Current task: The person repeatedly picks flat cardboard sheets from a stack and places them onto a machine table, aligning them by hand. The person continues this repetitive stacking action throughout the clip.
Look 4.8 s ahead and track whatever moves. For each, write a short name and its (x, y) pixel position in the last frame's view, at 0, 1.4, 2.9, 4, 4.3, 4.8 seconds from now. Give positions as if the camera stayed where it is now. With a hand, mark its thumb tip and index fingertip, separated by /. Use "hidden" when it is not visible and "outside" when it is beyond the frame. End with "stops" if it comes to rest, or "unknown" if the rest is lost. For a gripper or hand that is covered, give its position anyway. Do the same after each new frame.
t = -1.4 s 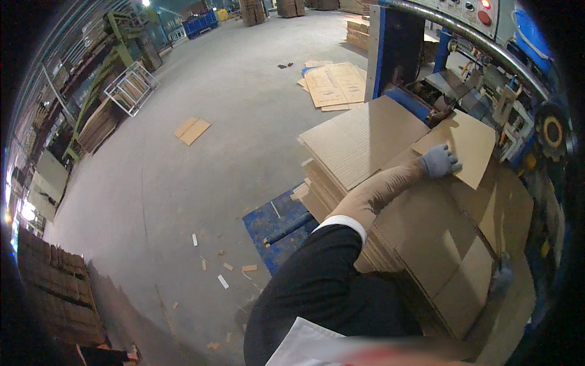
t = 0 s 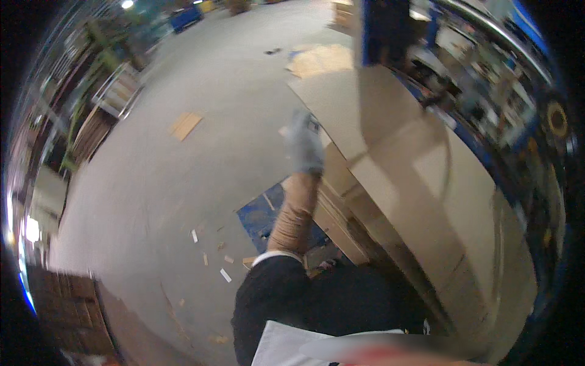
slotted cardboard sheet: (434, 197) (452, 217) hidden hidden hidden hidden
slotted cardboard sheet: hidden (515, 300) (467, 223) (486, 231) (468, 224) (483, 189)
left hand: (301, 118)/(302, 114) (372, 199)/(396, 196) (311, 129)/(291, 120) (306, 109)/(309, 102) (368, 209)/(393, 207) (406, 169)/(427, 161)
right hand: (507, 300)/(510, 301) (437, 296)/(448, 282) (492, 342)/(497, 342) (483, 361)/(492, 363) (440, 319)/(446, 309) (474, 272)/(490, 259)

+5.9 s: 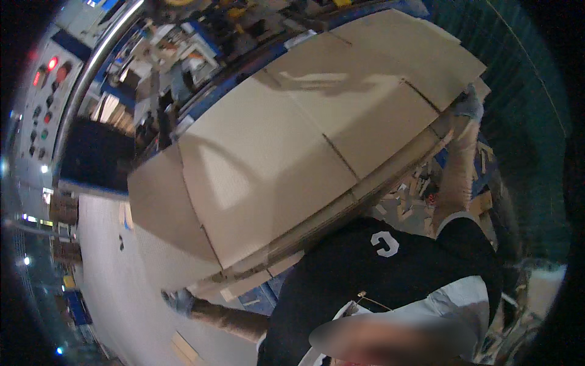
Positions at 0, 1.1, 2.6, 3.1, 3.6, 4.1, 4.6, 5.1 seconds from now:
slotted cardboard sheet: (297, 146) (276, 132) hidden hidden hidden hidden hidden hidden
slotted cardboard sheet: hidden (306, 208) (306, 208) (281, 151) (290, 144) (265, 119) (233, 80) hidden
left hand: (167, 289)/(161, 287) (245, 218)/(245, 197) (174, 267)/(165, 281) (168, 278)/(166, 271) (252, 242)/(252, 214) (225, 217)/(211, 194) (197, 149)/(177, 142) (181, 270)/(175, 283)
right hand: (454, 90)/(462, 82) (355, 158)/(349, 153) (448, 95)/(453, 89) (472, 92)/(468, 80) (378, 171)/(362, 159) (346, 154)/(331, 123) (299, 90)/(297, 74) (448, 104)/(458, 97)

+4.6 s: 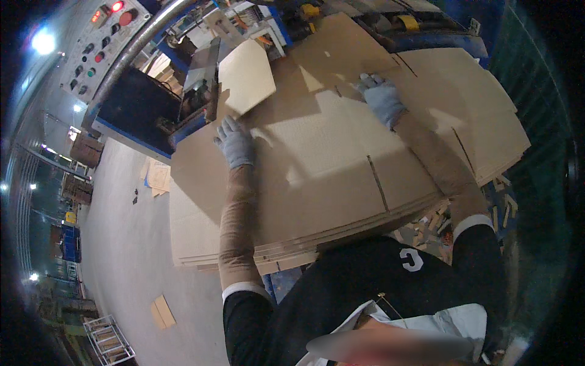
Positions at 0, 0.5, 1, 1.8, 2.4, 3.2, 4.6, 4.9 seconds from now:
slotted cardboard sheet: (329, 165) (329, 165) (332, 159) (328, 136) (309, 83) hidden hidden hidden
slotted cardboard sheet: hidden hidden hidden (345, 211) (345, 211) (332, 156) (313, 118) (303, 82)
left hand: (244, 129)/(226, 117) (195, 240)/(184, 251) (179, 243)/(170, 237) (268, 213)/(272, 188) (248, 124)/(235, 105) (164, 252)/(155, 253) (252, 179)/(246, 157) (253, 130)/(247, 110)
right hand: (358, 100)/(359, 84) (489, 152)/(500, 148) (511, 123)/(512, 115) (415, 182)/(411, 161) (375, 99)/(374, 85) (502, 140)/(508, 134) (383, 168)/(380, 136) (366, 107)/(366, 90)

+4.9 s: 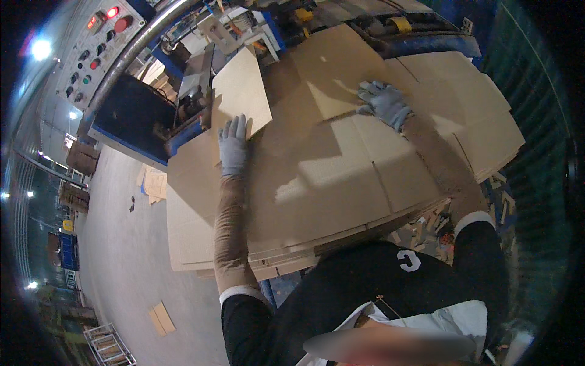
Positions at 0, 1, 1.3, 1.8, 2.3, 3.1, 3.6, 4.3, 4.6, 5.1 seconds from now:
slotted cardboard sheet: (329, 169) (329, 161) (320, 147) (335, 159) (322, 134) (286, 109) (230, 68) hidden hidden hidden
slotted cardboard sheet: hidden hidden (283, 187) (283, 187) (283, 187) (283, 187) (283, 187) (316, 158) (315, 170) (325, 147)
left hand: (249, 136)/(242, 116) (151, 273)/(150, 269) (138, 257)/(132, 247) (240, 252)/(231, 233) (273, 209)/(279, 187) (263, 151)/(260, 129) (197, 237)/(183, 256) (134, 245)/(135, 234) (198, 254)/(191, 246) (262, 231)/(268, 208)
right hand: (360, 110)/(360, 93) (481, 104)/(489, 97) (510, 120)/(510, 118) (435, 201)/(433, 182) (399, 182)/(393, 158) (380, 121)/(373, 107) (478, 137)/(487, 131) (499, 126)/(505, 118) (473, 174)/(481, 159) (410, 192)/(402, 174)

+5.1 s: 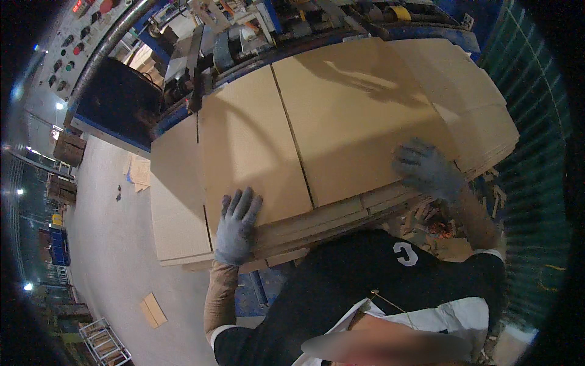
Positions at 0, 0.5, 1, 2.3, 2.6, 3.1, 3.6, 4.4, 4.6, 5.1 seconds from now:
slotted cardboard sheet: (320, 133) (290, 67) hidden hidden hidden hidden hidden hidden hidden hidden
slotted cardboard sheet: (334, 212) (334, 212) (334, 212) (318, 128) (296, 84) (220, 58) hidden hidden hidden hidden
left hand: (252, 221)/(259, 196) (219, 123)/(212, 102) (162, 235)/(160, 247) (248, 217)/(257, 195) (234, 144)/(235, 123) (199, 212)/(177, 233) (216, 221)/(188, 234) outside unknown
right hand: (406, 182)/(399, 164) (355, 89)/(353, 65) (472, 144)/(490, 141) (399, 183)/(393, 161) (372, 113)/(370, 90) (380, 140)/(369, 125) (372, 138)/(361, 118) (277, 240)/(252, 230) (272, 229)/(248, 226) (257, 210)/(241, 203)

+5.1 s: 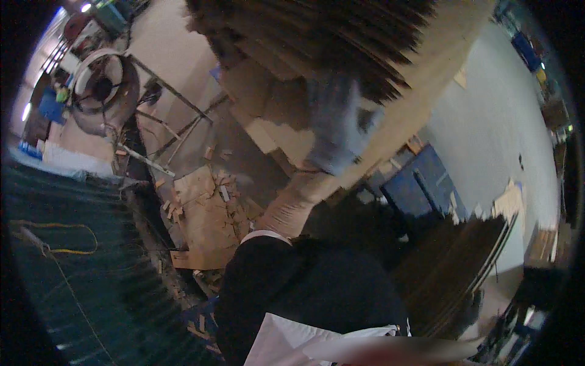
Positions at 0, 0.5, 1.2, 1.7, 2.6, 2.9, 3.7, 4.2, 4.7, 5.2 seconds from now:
left hand: (381, 112)/(356, 77) (365, 118)/(367, 100) (327, 81)/(326, 67) (310, 65)/(308, 52) (305, 44)/(299, 40) (298, 42)/(294, 36) (291, 44)/(289, 38) (290, 66)/(276, 50) (484, 265)/(491, 239) (503, 246)/(502, 228)
right hand: (471, 295)/(478, 290) (313, 183)/(344, 135) (155, 136)/(145, 89) (302, 179)/(309, 169) (325, 229)/(327, 222) (321, 230)/(326, 223) (318, 242)/(326, 238) (351, 251)/(366, 250) outside outside

